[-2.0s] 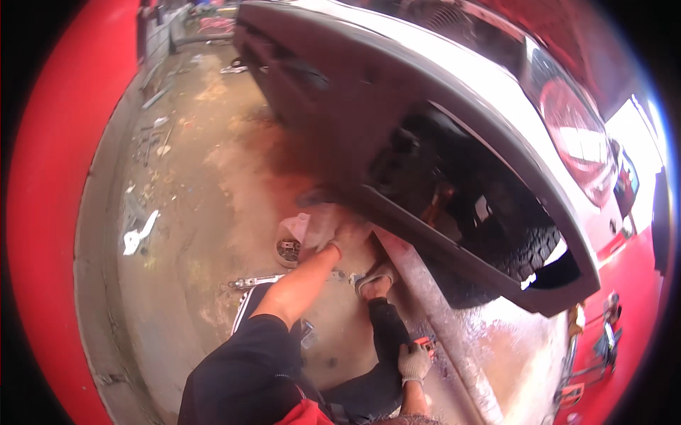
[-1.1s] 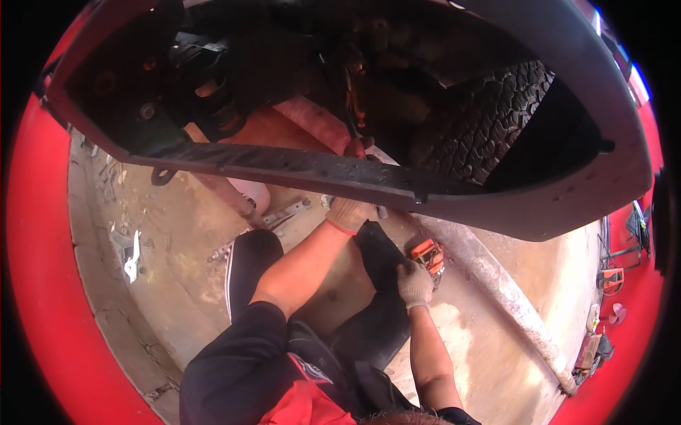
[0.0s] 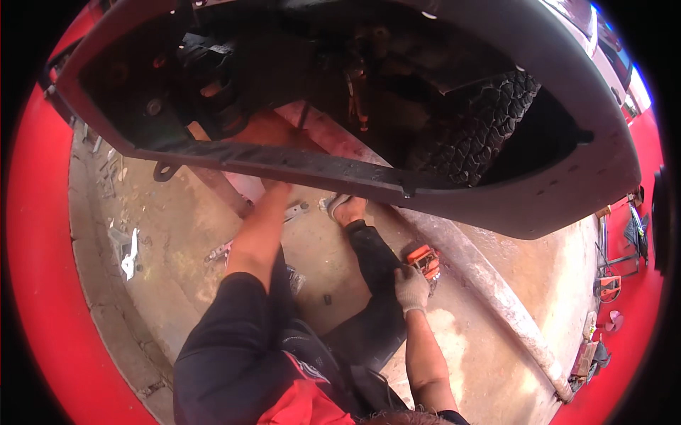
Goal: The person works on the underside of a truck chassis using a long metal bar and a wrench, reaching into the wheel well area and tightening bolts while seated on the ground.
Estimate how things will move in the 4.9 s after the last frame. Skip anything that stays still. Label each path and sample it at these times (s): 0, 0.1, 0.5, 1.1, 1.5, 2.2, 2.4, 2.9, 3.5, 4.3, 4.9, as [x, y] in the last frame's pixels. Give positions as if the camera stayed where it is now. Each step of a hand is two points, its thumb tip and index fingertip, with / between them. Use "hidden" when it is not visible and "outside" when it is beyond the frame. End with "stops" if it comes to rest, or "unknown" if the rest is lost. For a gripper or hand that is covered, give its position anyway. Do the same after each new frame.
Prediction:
long black ratchet wrench: [304, 113] [298, 109] [329, 126] [355, 119] [360, 122] [294, 113] [339, 130] [356, 119] [361, 121] [313, 121] [356, 119]
left hand: [307, 151]/[302, 147] [292, 148]/[287, 144] [337, 168]/[334, 157] [366, 128]/[377, 140] [372, 133]/[386, 142] [304, 161]/[299, 150] [339, 174]/[336, 160] [379, 132]/[383, 135] [381, 122]/[393, 137] [315, 151]/[309, 155] [372, 120]/[383, 137]

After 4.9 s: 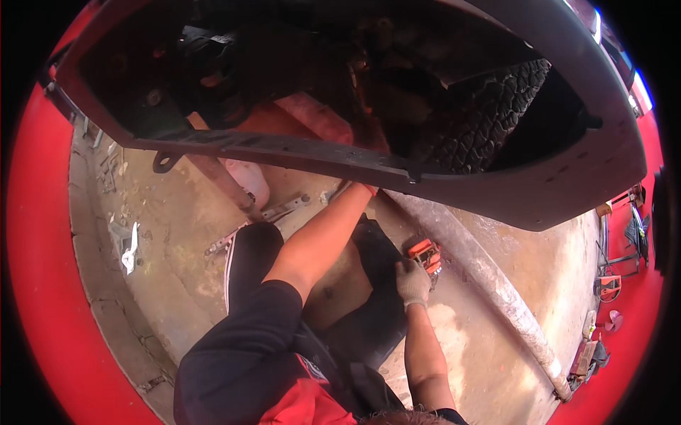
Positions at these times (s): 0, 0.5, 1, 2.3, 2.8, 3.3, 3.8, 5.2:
long black ratchet wrench: [356, 112] [370, 115] [334, 117] [368, 112] [305, 103] [348, 112] [372, 113] [386, 110]
left hand: [373, 113]/[383, 129] [389, 115]/[398, 126] [352, 126]/[352, 132] [385, 108]/[398, 118] [290, 120]/[286, 128] [357, 130]/[356, 140] [390, 104]/[398, 113] [399, 90]/[410, 104]

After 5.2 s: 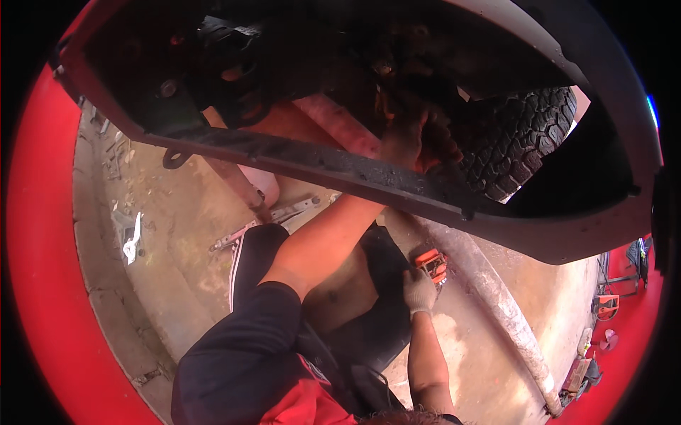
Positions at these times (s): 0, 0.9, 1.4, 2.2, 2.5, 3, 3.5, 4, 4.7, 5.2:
long black ratchet wrench: [409, 119] [410, 112] [316, 104] [390, 113] [382, 111] [331, 107] [381, 106] [396, 110] [379, 141] [367, 163]
left hand: [424, 100]/[434, 115] [419, 112]/[421, 120] [307, 133]/[303, 140] [405, 103]/[418, 114] [398, 107]/[406, 119] [342, 125]/[338, 134] [398, 108]/[403, 115] [415, 99]/[421, 109] [354, 130]/[352, 123] [359, 175]/[361, 181]
right hand: [408, 269]/[415, 268] [407, 269]/[414, 267] [406, 268]/[412, 268] [408, 269]/[413, 268] [406, 269]/[412, 268] [406, 268]/[414, 268] [407, 268]/[414, 267] [408, 270]/[415, 269] [410, 265]/[417, 263] [394, 241]/[399, 236]

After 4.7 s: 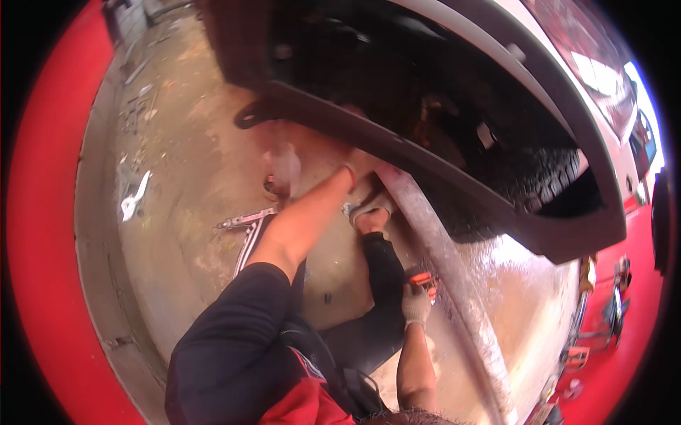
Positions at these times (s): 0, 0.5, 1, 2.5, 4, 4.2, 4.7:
long black ratchet wrench: [416, 166] [401, 182] [364, 196] [362, 254] [350, 256] [357, 248] [408, 208]
left hand: [391, 151]/[390, 144] [392, 190]/[390, 196] [371, 182]/[370, 186] [396, 197]/[401, 194] [372, 181]/[371, 200] [371, 176]/[375, 185] [405, 138]/[405, 120]
right hand: [408, 284]/[413, 283] [401, 258]/[405, 254] [378, 204]/[365, 190] [347, 257]/[345, 254] [349, 283]/[343, 280] [354, 289]/[350, 284] [417, 234]/[414, 227]

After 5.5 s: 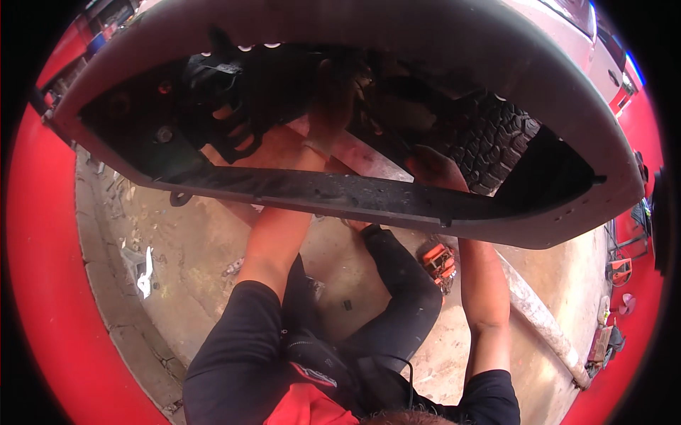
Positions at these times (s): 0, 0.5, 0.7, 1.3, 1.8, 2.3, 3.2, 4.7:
long black ratchet wrench: [387, 135] [388, 134] [393, 130] [411, 130] [399, 137] [344, 154] [417, 132] [375, 153]
left hand: [352, 86]/[353, 69] [355, 86]/[363, 72] [349, 81]/[355, 73] [361, 75]/[364, 67] [352, 76]/[349, 72] [348, 95]/[351, 94] [335, 71]/[342, 69] [332, 66]/[350, 68]
right hand: [408, 159]/[411, 149] [412, 166]/[410, 136] [433, 162]/[413, 139] [482, 163]/[455, 147] [408, 159]/[418, 162] [339, 186]/[347, 178] [438, 160]/[438, 155] [386, 185]/[387, 171]

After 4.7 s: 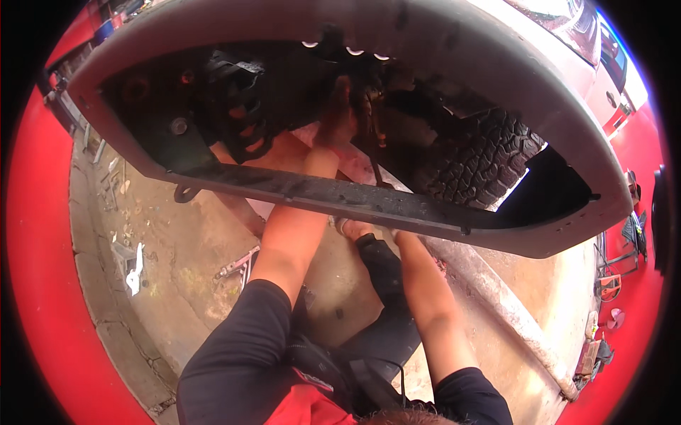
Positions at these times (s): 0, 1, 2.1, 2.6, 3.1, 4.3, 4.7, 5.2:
long black ratchet wrench: [376, 165] [426, 137] [412, 159] [438, 135] [426, 146] [437, 135] [422, 134] [436, 132]
left hand: [343, 76]/[359, 80] [362, 76]/[374, 77] [333, 76]/[349, 75] [386, 88]/[380, 87] [351, 72]/[372, 73] [341, 75]/[373, 72] [331, 75]/[357, 74] [356, 76]/[381, 82]
right hand: [383, 197]/[385, 184] [484, 174]/[481, 163] [428, 190]/[435, 181] [488, 161]/[485, 152] [461, 179]/[458, 171] [491, 153]/[489, 149] [472, 163]/[471, 159] [484, 157]/[482, 154]

